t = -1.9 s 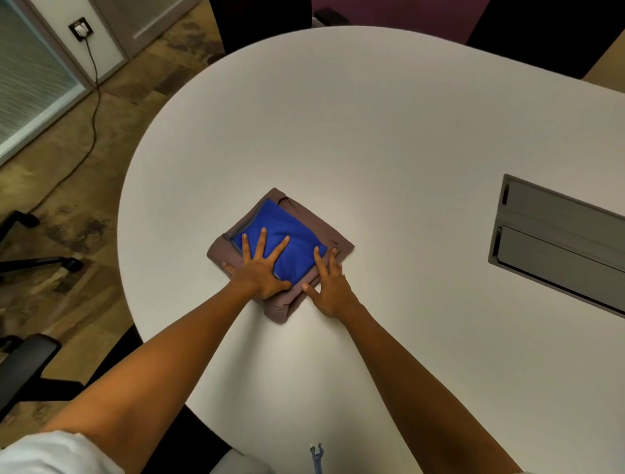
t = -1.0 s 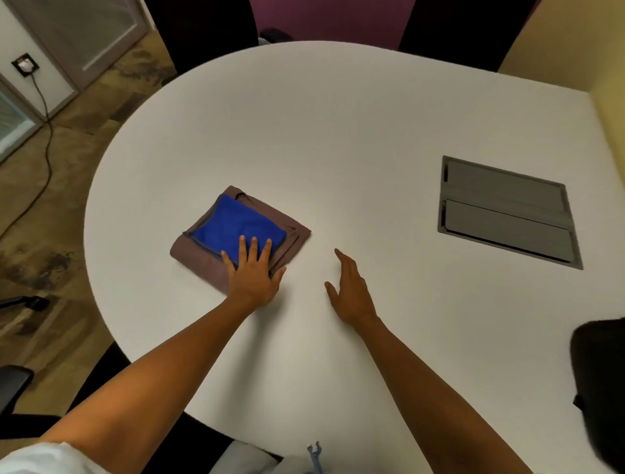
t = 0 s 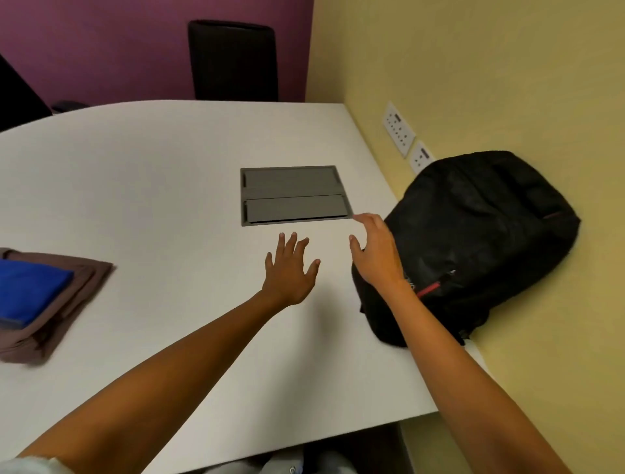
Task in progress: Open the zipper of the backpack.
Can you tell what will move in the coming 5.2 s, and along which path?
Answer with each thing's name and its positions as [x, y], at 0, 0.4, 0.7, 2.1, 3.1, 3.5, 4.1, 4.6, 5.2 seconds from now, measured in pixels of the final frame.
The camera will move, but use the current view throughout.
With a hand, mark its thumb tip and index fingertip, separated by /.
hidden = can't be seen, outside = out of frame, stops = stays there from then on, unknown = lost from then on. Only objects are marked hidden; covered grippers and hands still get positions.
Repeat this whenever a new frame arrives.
black Lenovo backpack: [467, 244] [467, 244] [453, 249] [219, 205] [225, 274] [225, 280] [197, 286] [199, 300] [189, 288]
left hand: [317, 258]/[305, 237] [415, 234]/[397, 212] [446, 243]/[424, 215] [154, 198]/[142, 176] [74, 268]/[88, 254] [103, 254]/[118, 265] [227, 303]/[212, 259] [208, 325]/[200, 322] [211, 315]/[201, 315]
right hand: [352, 235]/[356, 217] [497, 178]/[524, 158] [511, 186]/[525, 187] [145, 62]/[160, 70] [93, 248]/[125, 244] [100, 252]/[117, 240] [245, 205]/[245, 211] [276, 308]/[266, 308] [268, 288]/[273, 293]

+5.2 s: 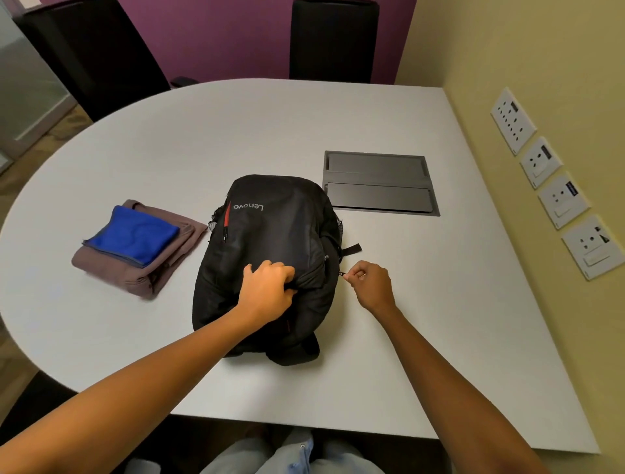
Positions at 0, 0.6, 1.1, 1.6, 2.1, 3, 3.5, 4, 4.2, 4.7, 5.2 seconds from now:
black Lenovo backpack: [269, 259] [266, 272] [264, 273] [280, 273] [278, 270] [271, 272] [270, 274] [265, 278] [269, 272] [268, 268] [270, 261]
left hand: [292, 290]/[285, 289] [322, 312]/[324, 311] [310, 325]/[308, 324] [237, 337]/[238, 335] [231, 340]/[230, 337] [245, 350]/[224, 350] [227, 337]/[227, 340] [205, 301]/[206, 302] [226, 283]/[221, 283] [211, 267]/[209, 274] [214, 250]/[212, 254]
right hand: [346, 275]/[350, 280] [328, 311]/[330, 316] [327, 302]/[323, 304] [359, 282]/[358, 283] [296, 315]/[291, 310] [261, 334]/[249, 334] [244, 326]/[245, 324] [245, 263]/[245, 265] [242, 257]/[241, 261] [244, 232]/[241, 235] [248, 198]/[244, 201]

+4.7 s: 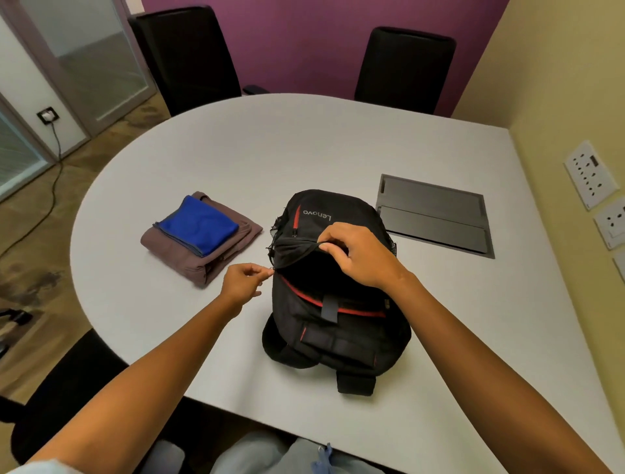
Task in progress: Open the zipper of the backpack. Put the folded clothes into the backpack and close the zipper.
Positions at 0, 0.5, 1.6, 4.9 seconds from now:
black Lenovo backpack: [335, 281] [335, 277] [332, 231] [332, 231]
folded pink hoodie: [200, 239] [200, 239] [199, 237] [330, 292]
folded blue fabric: [197, 225] [197, 225] [197, 224] [283, 264]
left hand: [273, 270]/[270, 275] [275, 253]/[272, 256] [189, 223]/[175, 255] [312, 289]/[299, 259]
right hand: [323, 244]/[319, 246] [333, 213]/[328, 215] [259, 231]/[257, 233] [417, 275]/[394, 260]

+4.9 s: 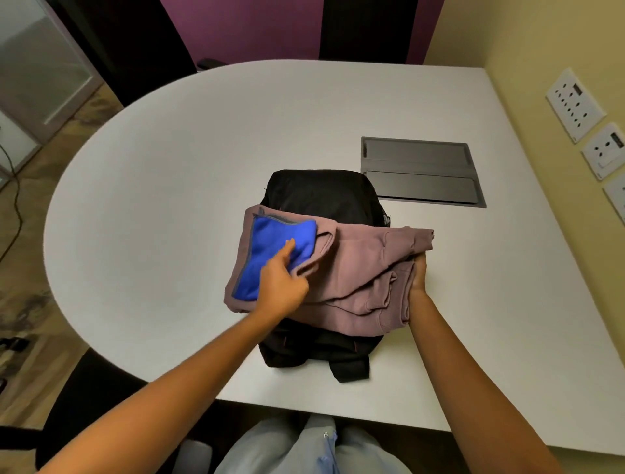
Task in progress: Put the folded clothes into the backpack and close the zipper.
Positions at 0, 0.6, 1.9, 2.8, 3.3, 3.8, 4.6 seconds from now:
folded pink hoodie: [327, 272] [278, 257] [297, 267] [307, 275] [310, 276] [311, 276] [318, 282]
folded blue fabric: [273, 251] [240, 188] [279, 260] [320, 274] stops
left hand: [309, 273]/[290, 244] [202, 246]/[208, 212] [307, 310]/[313, 268] [310, 289]/[302, 257] [314, 301]/[307, 266] [306, 279]/[276, 244] [306, 268]/[266, 248]
right hand: [413, 239]/[388, 228] [300, 267]/[318, 244] [334, 251]/[327, 256] [353, 260]/[356, 255] [348, 263]/[357, 276] [322, 268]/[363, 262] [334, 270]/[345, 273]

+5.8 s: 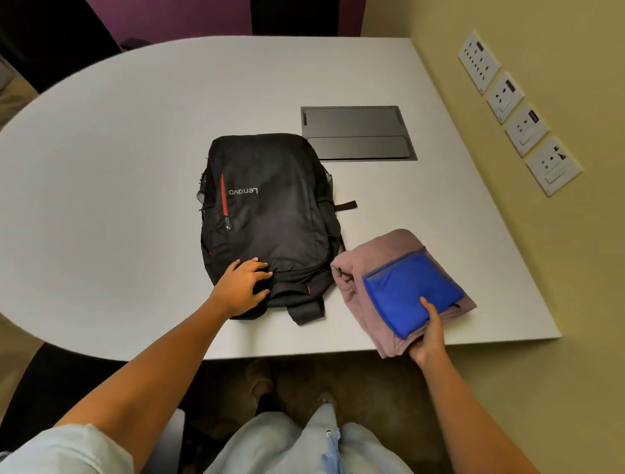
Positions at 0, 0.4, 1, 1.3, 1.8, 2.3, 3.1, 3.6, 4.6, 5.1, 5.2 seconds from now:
black Lenovo backpack: [270, 220] [272, 219] [271, 223] [270, 216] [268, 208] [265, 205] [265, 197] [263, 190] [269, 198] [273, 206] [274, 207]
folded pink hoodie: [398, 291] [398, 291] [407, 278] [389, 235] [314, 249] [287, 236] [283, 216] [268, 216] [286, 221] [294, 230] [294, 230]
folded blue fabric: [411, 291] [410, 292] [428, 273] [424, 236] [315, 235] [285, 229] [275, 202] [262, 201] [276, 212] [282, 224] hidden
left hand: [267, 289]/[271, 271] [268, 279]/[279, 257] [261, 199]/[263, 203] [259, 143]/[261, 149] [266, 122]/[271, 130] [267, 126]/[270, 127] [273, 135]/[279, 134] [279, 158]/[287, 156] [265, 169]/[273, 168] [271, 222]/[264, 222] [280, 242]/[266, 236]
right hand: [420, 296]/[418, 296] [410, 300]/[413, 297] [430, 284]/[425, 277] [420, 255]/[402, 240] [324, 247]/[340, 243] [293, 246]/[349, 235] [270, 254]/[262, 222] [304, 222]/[277, 216] [266, 269]/[253, 252] [359, 252]/[349, 244] [362, 247]/[355, 243]

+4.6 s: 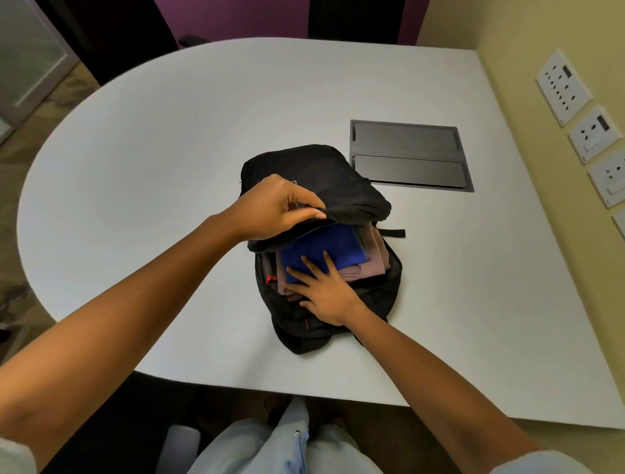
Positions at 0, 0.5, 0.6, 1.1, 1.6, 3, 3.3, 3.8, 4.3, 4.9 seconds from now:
black Lenovo backpack: [320, 242] [319, 242] [320, 243] [312, 250] [313, 249] [312, 250] [312, 249] [313, 251] [315, 254] [311, 260]
folded pink hoodie: [332, 262] [341, 277] [341, 277] hidden hidden hidden hidden hidden hidden hidden
folded blue fabric: [322, 250] [329, 268] hidden hidden hidden hidden hidden hidden hidden hidden
left hand: [320, 211]/[328, 209] [317, 265]/[310, 263] [324, 287]/[309, 277] [351, 289]/[348, 232] [367, 239]/[352, 200] [360, 242]/[337, 204] [360, 241]/[337, 204] [362, 244]/[338, 207] [370, 287]/[362, 295] [365, 311]/[366, 328]
right hand: [301, 303]/[289, 282] [403, 296]/[393, 286] [407, 290]/[400, 287] [377, 288]/[372, 295] [398, 262]/[392, 259] [384, 250]/[378, 250] [386, 262]/[382, 263] [386, 303]/[384, 306] [379, 312]/[381, 315] [381, 323]/[377, 316]

